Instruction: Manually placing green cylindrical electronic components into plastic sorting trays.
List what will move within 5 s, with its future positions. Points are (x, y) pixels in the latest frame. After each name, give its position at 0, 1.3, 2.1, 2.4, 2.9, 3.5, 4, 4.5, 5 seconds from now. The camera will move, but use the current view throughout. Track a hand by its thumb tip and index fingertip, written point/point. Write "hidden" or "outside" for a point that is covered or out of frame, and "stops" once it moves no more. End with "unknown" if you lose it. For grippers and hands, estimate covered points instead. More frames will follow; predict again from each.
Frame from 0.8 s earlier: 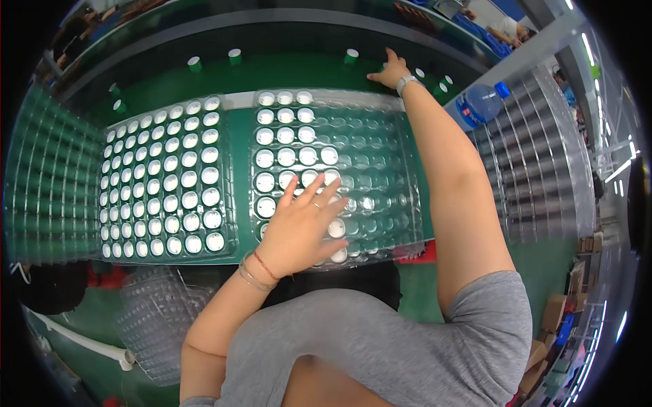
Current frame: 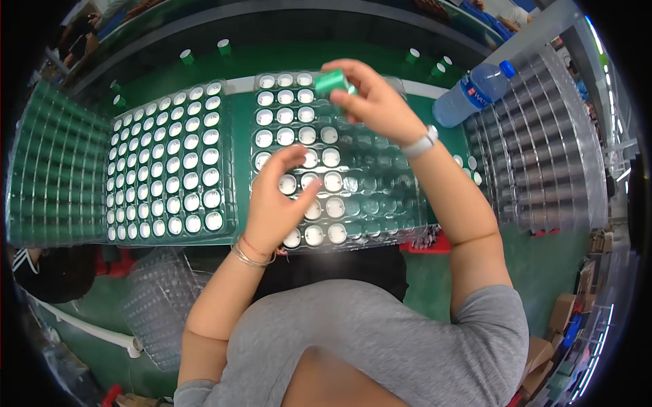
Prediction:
green cylinder with white end: (329, 82) (301, 159) stops
green cylinder with white end: (348, 90) (329, 149) (328, 148) (330, 150) (336, 135) (328, 160) (327, 165) (325, 168) (331, 159)
left hand: (319, 188)/(304, 149) (303, 176)/(295, 147) (299, 172)/(290, 141) (298, 170)/(294, 152) (295, 169)/(287, 143) (303, 178)/(302, 143) (302, 179)/(302, 142) (303, 180)/(300, 140) (305, 178)/(298, 138)
right hand: (331, 95)/(323, 71) (328, 164)/(317, 136) (335, 161)/(324, 118) (335, 160)/(326, 133) (335, 151)/(332, 120) (334, 172)/(316, 144) (330, 183)/(332, 165) (327, 186)/(331, 173) (331, 174)/(333, 159)

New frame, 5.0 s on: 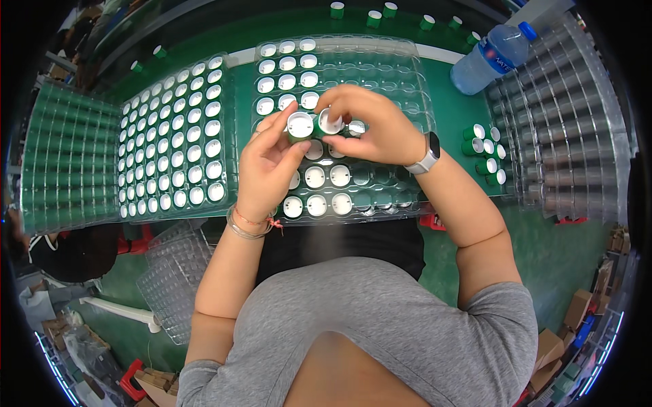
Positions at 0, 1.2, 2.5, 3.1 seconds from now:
green cylinder with white end: (328, 122) (332, 105) (331, 79) (325, 75)
left hand: (305, 145)/(296, 103) (303, 145)/(290, 116) (315, 149)/(302, 120) (312, 146)/(294, 114)
right hand: (333, 140)/(332, 123) (341, 122)/(326, 91) (344, 85)/(328, 71) (311, 121)/(305, 102)

